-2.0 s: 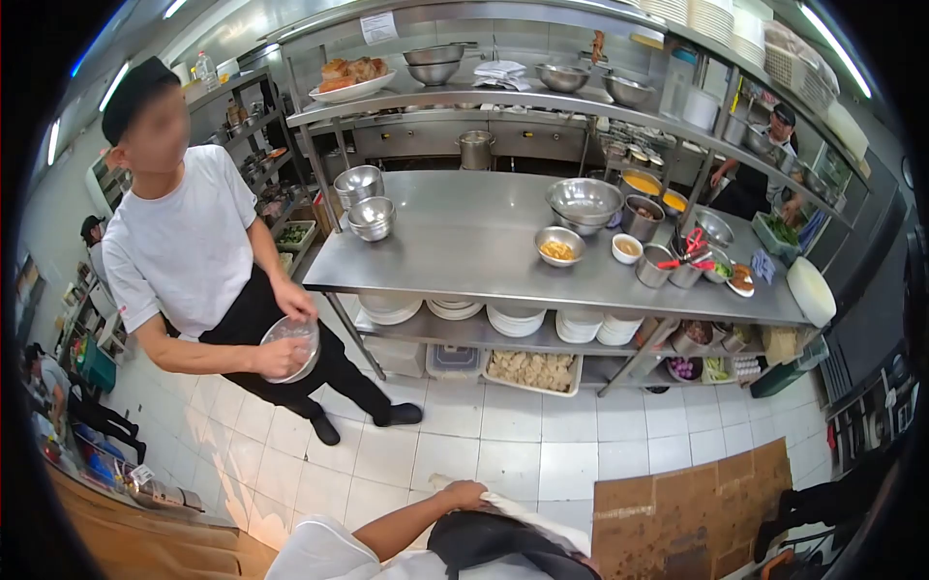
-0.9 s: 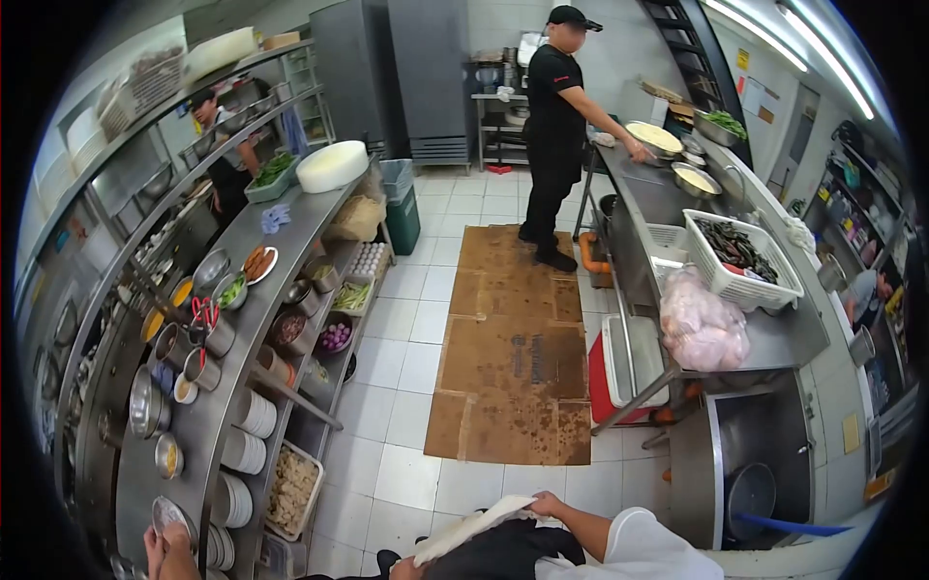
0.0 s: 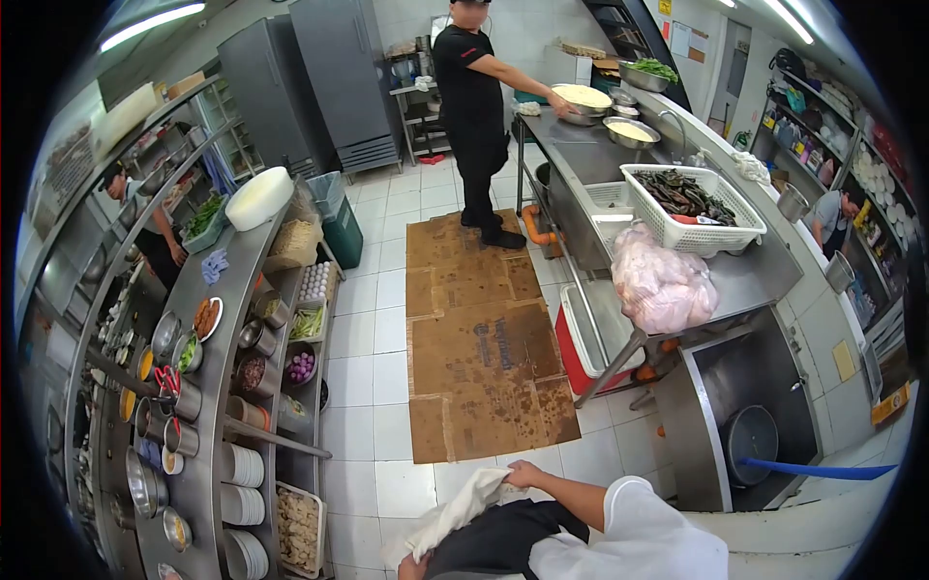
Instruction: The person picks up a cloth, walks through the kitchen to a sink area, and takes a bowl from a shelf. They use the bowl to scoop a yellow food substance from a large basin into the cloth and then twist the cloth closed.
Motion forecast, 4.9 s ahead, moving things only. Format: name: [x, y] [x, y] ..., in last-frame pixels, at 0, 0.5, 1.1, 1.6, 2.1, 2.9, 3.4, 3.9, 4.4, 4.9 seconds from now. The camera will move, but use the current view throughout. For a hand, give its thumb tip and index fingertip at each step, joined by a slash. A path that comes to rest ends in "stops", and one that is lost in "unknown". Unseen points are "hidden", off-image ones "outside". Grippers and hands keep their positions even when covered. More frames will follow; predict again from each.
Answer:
white cloth sack with blue print: [453, 513] [433, 428] [449, 252] [477, 182] [488, 155] [488, 141] [514, 137] [520, 127] [507, 119] [510, 126]
left hand: [432, 552]/[424, 546] [388, 467]/[385, 465] [412, 248]/[409, 249] [443, 185]/[441, 187] [463, 154]/[462, 156] [470, 135]/[468, 138] [491, 129]/[491, 132] [503, 111]/[504, 114] [494, 110]/[496, 110] [496, 123]/[501, 125]
right hand: [499, 477]/[508, 470] [474, 397]/[476, 394] [491, 251]/[499, 251] [505, 180]/[512, 186] [510, 155]/[518, 164] [567, 91]/[579, 90] [541, 110]/[542, 115] [524, 147]/[537, 141] [520, 130]/[523, 128] [514, 123]/[517, 125]

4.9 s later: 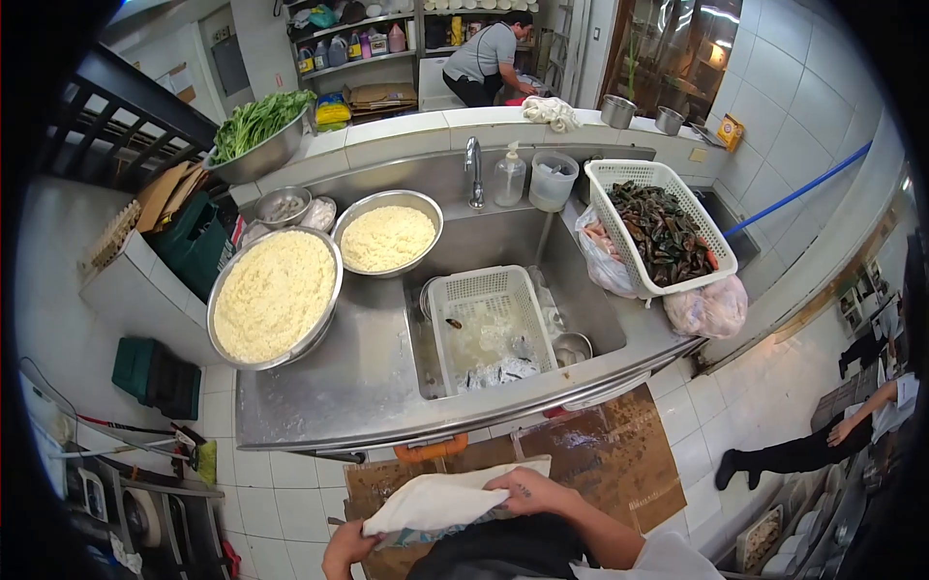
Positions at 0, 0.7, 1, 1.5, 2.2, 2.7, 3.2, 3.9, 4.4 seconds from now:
white cloth sack with blue print: [443, 505] [473, 472] [436, 480] [365, 502] [425, 532] [448, 557] [422, 520] [376, 534] [470, 578]
left hand: [391, 533]/[375, 519] [418, 501]/[429, 487] [388, 496]/[402, 482] [339, 510]/[351, 506] [389, 509]/[404, 504] [404, 519]/[442, 515] [358, 541]/[399, 518] [314, 529]/[323, 492] [338, 521]/[349, 489]
right hand: [497, 500]/[490, 491] [513, 464]/[501, 456] [480, 477]/[475, 465] [412, 500]/[423, 484] [472, 559]/[495, 556] outside [466, 550]/[483, 539] [412, 573]/[443, 536] outside

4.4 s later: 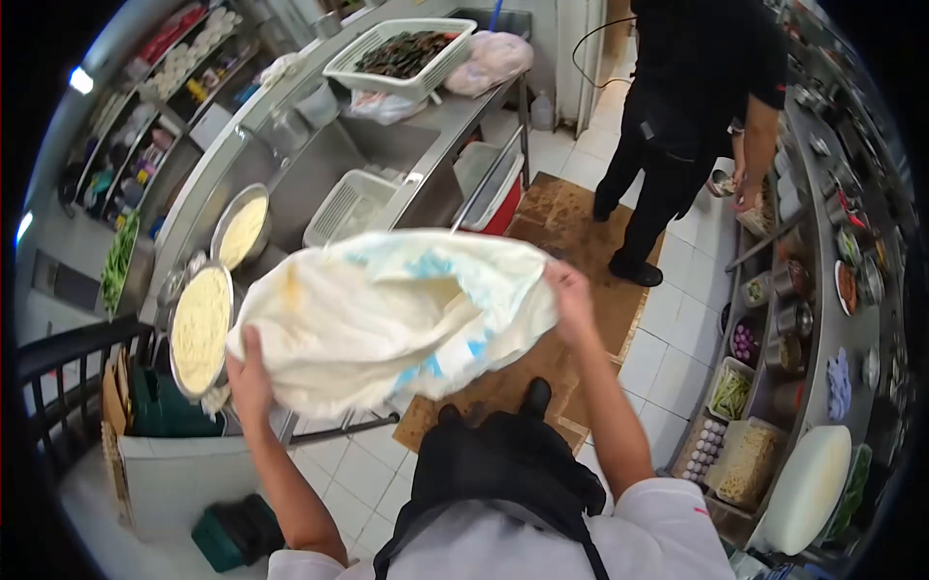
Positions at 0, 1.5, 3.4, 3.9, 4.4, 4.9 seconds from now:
white cloth sack with blue print: [395, 319] [358, 463] [401, 467] [397, 472] [393, 478] [384, 477]
left hand: [247, 325]/[258, 316] [295, 457]/[286, 444] [329, 443]/[335, 431] [330, 449]/[334, 435] [325, 458]/[330, 443] [310, 446]/[313, 433]
right hand: [548, 266]/[541, 273] [474, 462]/[477, 465] [499, 478]/[496, 469] [495, 486]/[493, 478] [501, 488]/[501, 480] [493, 501]/[495, 494]

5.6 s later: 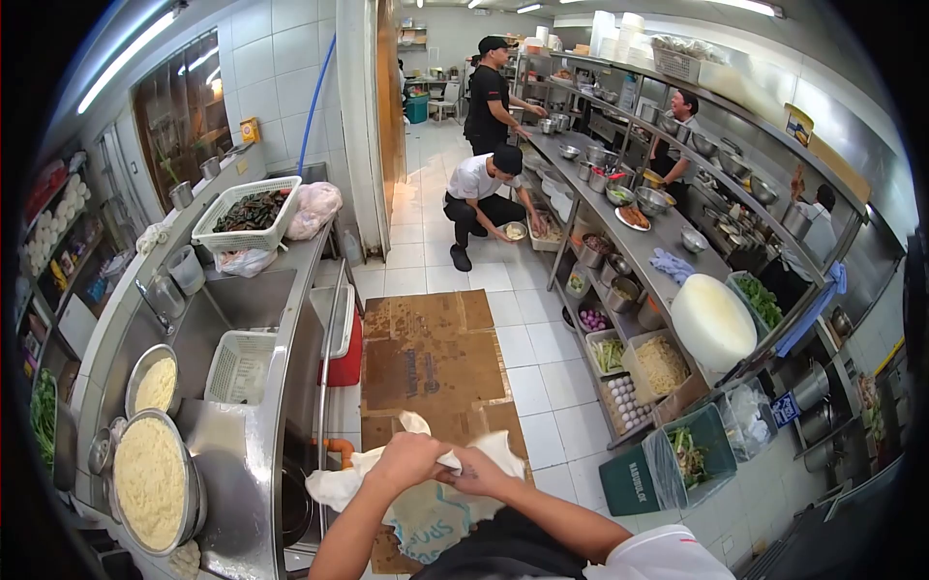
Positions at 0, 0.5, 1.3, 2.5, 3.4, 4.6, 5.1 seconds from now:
white cloth sack with blue print: [424, 493] [424, 430] [272, 296] [193, 384] [190, 382] [187, 399] [193, 399]
large steel basin of yellow food: [151, 483] [151, 483] [151, 483] [155, 503] [156, 501] [158, 488] [158, 488]
left hand: [441, 467]/[443, 453] [414, 478]/[375, 475] [252, 414]/[246, 405] [178, 537]/[185, 537] [172, 539]/[185, 538] [233, 482]/[223, 469] [227, 482]/[219, 473]
right hand: [437, 475]/[434, 447] [446, 390]/[437, 397] [316, 199]/[282, 205] [147, 299]/[146, 308] [126, 291]/[127, 301] [174, 327]/[170, 339] [189, 323]/[184, 332]

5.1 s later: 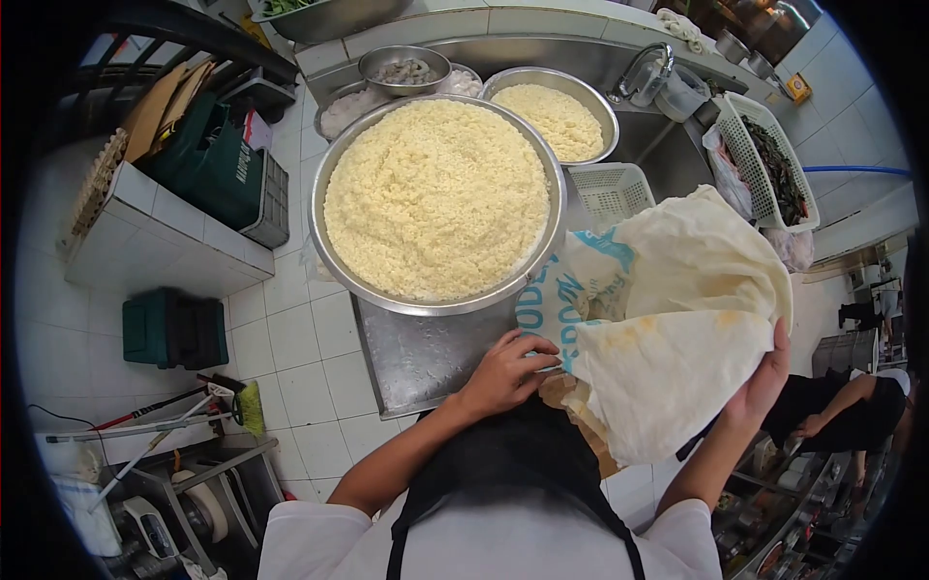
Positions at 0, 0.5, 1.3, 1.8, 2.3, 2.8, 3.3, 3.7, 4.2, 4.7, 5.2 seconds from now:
white cloth sack with blue print: [671, 319] [672, 322] [582, 355] [514, 458] [437, 463] [442, 415] [528, 436] [575, 348] [627, 299] [619, 282] [628, 294]
left hand: [550, 372]/[557, 359] [544, 370]/[552, 358] [407, 448]/[466, 340] [308, 403]/[323, 383] [289, 449]/[266, 390] [265, 417]/[219, 365] [305, 487]/[267, 451] [532, 427]/[494, 418] [556, 323]/[554, 312] [572, 308]/[550, 294] [579, 333]/[548, 322]
right hand: [783, 319]/[762, 290] [788, 321]/[767, 294] [656, 400]/[635, 357] [513, 534]/[473, 457] [487, 396]/[491, 346] [529, 347]/[528, 343] [611, 267]/[589, 271] [651, 251]/[642, 244] [701, 266]/[714, 245] [601, 349]/[614, 321] [686, 375]/[688, 361]

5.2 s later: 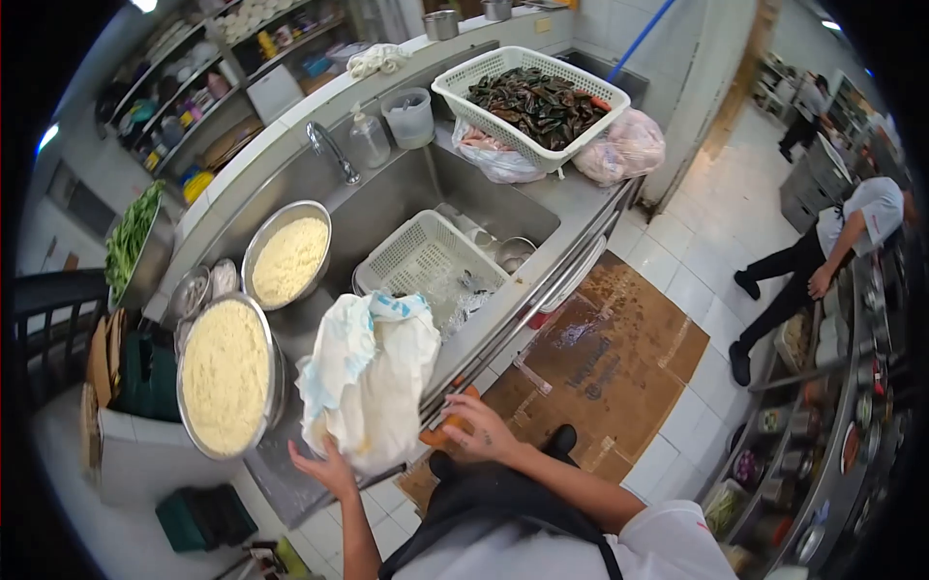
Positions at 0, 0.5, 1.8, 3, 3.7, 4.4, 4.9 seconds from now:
small empty steel bowl: hidden hidden [887, 223] [884, 218] [887, 220] [882, 233] [832, 175]
left hand: [327, 436]/[293, 440] [531, 371]/[505, 360] [766, 253]/[761, 251] [787, 193]/[784, 196] [800, 199]/[796, 200] [800, 211]/[795, 213] [812, 183]/[800, 190]
right hand: [453, 427]/[452, 409] [654, 354]/[652, 352] [796, 337]/[793, 339] [882, 230]/[884, 231] [891, 230]/[890, 232] [880, 244]/[881, 246] [814, 187]/[814, 187]

